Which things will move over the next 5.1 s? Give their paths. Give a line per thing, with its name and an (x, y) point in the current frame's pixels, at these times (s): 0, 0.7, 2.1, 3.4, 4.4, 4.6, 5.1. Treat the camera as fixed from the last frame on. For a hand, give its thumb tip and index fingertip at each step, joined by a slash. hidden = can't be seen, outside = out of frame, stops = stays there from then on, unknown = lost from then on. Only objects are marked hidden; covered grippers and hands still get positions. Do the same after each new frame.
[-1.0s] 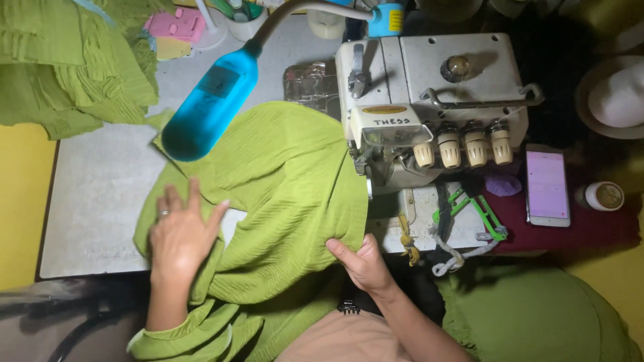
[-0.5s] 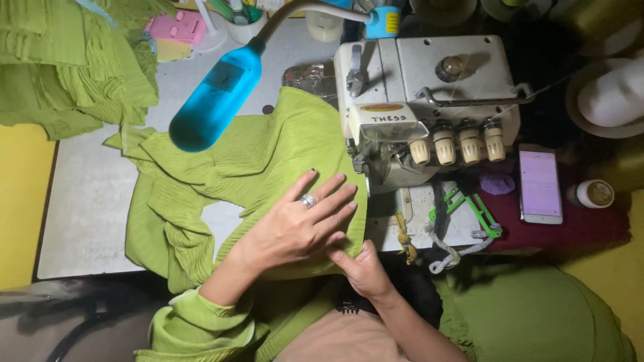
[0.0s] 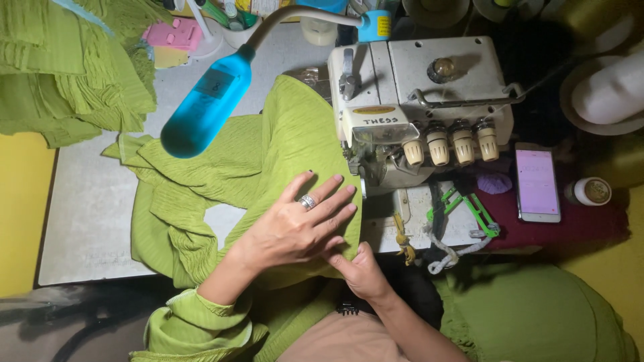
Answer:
lime green crinkled garment: (264, 176) (260, 177) (255, 179) (247, 194) (240, 192) (240, 189) (239, 179)
left hand: (345, 238)/(353, 206) (344, 233)/(354, 204) (339, 235)/(351, 204) (350, 266)/(363, 241) (341, 218)/(362, 192) (339, 207)/(361, 178) (324, 158)/(318, 127)
right hand: (324, 252)/(320, 247) (324, 249)/(321, 245) (321, 251)/(320, 251) (359, 229)/(349, 238) (350, 227)/(362, 219) (373, 226)/(367, 227) (477, 224)/(491, 201)

